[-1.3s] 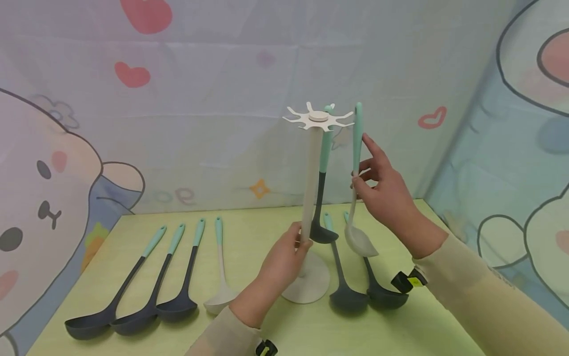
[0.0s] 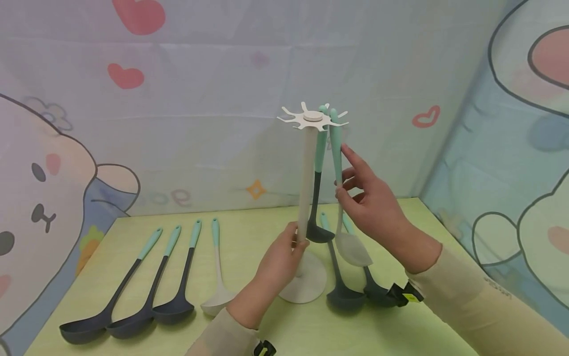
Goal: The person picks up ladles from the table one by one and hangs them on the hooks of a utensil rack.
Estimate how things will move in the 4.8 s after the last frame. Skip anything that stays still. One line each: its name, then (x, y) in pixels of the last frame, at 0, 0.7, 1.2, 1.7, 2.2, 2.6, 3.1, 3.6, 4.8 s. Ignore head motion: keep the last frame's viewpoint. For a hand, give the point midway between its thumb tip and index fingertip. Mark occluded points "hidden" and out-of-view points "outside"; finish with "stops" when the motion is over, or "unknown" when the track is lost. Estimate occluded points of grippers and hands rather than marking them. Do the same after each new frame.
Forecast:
black ladle with mint handle: (366, 271) (366, 271) (366, 271) (366, 271) (366, 271) (366, 271) (366, 271) (361, 256) (368, 202)
right hand: (343, 169) (337, 177) (341, 184) (349, 190) (349, 211) (352, 223) (352, 229) (353, 227) (366, 176)

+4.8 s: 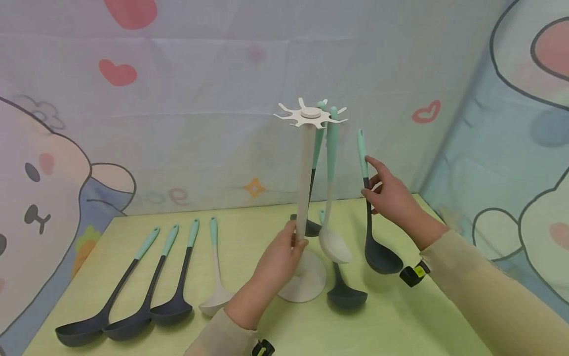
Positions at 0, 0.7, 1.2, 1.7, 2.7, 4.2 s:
black ladle with mint handle: (368, 203) (378, 187) (367, 199) (359, 211) (338, 212) (327, 205)
right hand: (365, 174) (380, 156) (368, 169) (359, 183) (339, 186) (345, 194)

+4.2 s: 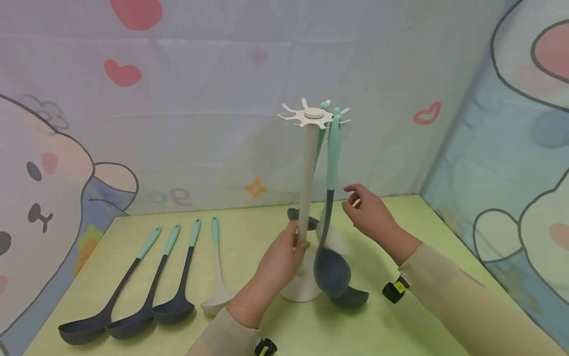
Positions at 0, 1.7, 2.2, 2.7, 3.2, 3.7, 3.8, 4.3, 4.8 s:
black ladle with mint handle: (353, 299) (353, 299) (352, 294) (346, 246) (353, 214) (367, 190) (372, 184) (376, 195) (355, 231)
right hand: (346, 194) (333, 238) (332, 233) (342, 211) (352, 187) (368, 163) (373, 158) (373, 170) (350, 200)

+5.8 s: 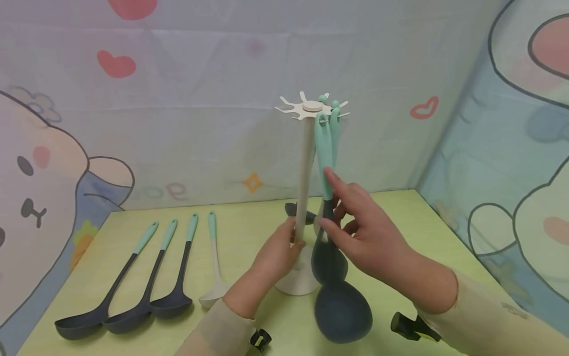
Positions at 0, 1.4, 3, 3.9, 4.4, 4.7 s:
black ladle with mint handle: (328, 222) (314, 212) (310, 208) stops
left hand: (311, 227) (310, 228) (237, 217) (225, 226) stops
right hand: (328, 197) (327, 205) (360, 247) (360, 252) stops

